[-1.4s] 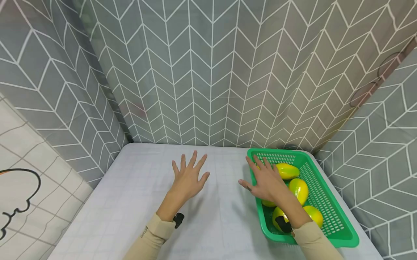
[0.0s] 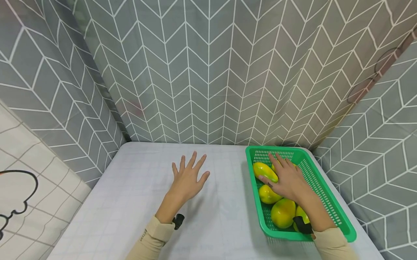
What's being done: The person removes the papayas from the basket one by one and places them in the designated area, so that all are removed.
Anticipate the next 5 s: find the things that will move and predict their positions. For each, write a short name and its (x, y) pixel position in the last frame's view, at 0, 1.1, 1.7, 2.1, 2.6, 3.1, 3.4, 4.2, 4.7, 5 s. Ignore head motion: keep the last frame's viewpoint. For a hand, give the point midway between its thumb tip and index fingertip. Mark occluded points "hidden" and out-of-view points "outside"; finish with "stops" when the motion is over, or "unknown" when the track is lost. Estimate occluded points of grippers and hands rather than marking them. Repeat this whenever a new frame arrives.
right hand: (265, 165) (288, 167) (305, 173) (316, 178) (327, 186) (335, 195) (339, 201) (340, 208) stops

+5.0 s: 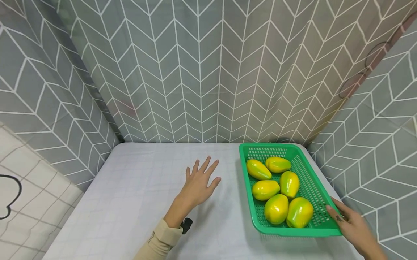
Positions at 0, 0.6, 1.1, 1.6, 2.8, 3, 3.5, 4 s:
green plastic basket: (291, 189) (282, 187) (273, 186) (266, 186) stops
yellow-green papaya: (278, 165) (271, 162) (263, 162) (257, 161) stops
yellow-green papaya: (259, 170) (251, 168) (243, 167) (237, 168) stops
left hand: (218, 171) (217, 169) (217, 169) (223, 166) (245, 160) (248, 159) (259, 153) (265, 152)
right hand: (331, 203) (320, 199) (310, 198) (302, 197) stops

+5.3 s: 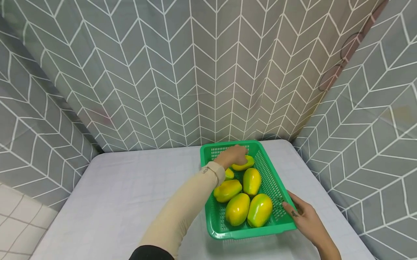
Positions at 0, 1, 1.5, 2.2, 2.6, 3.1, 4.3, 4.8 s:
yellow-green papaya: (242, 163) (244, 164) (244, 164) (242, 163) (242, 162) (240, 160) (235, 158) (233, 157)

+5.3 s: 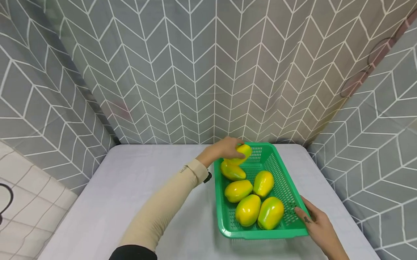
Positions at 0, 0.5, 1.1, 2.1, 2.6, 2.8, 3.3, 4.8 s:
yellow-green papaya: (238, 155) (220, 150) (200, 150) (169, 162) (157, 170) (151, 173) (143, 173) (139, 172)
left hand: (244, 150) (227, 144) (206, 145) (173, 154) (158, 163) (152, 164) (143, 166) (140, 156)

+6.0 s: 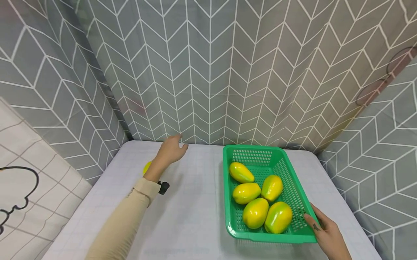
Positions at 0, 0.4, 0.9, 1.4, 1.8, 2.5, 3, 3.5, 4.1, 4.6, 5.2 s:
left hand: (182, 140) (194, 141) (206, 142) (216, 144) (224, 146) (239, 151) (248, 157) (253, 162) (256, 168) (255, 174) (248, 174)

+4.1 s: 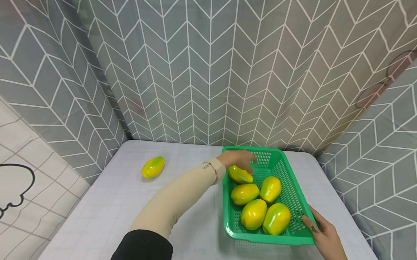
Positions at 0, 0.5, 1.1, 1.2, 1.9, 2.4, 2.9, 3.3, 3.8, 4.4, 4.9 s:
yellow-green papaya: (240, 174) (240, 174) (242, 175) (243, 175) (243, 176) (245, 172) (247, 170) (246, 168) (243, 163) (233, 159) (222, 159)
left hand: (255, 170) (253, 175) (247, 175) (246, 176) (242, 179) (247, 175) (252, 173) (253, 170) (250, 162) (242, 155) (230, 153)

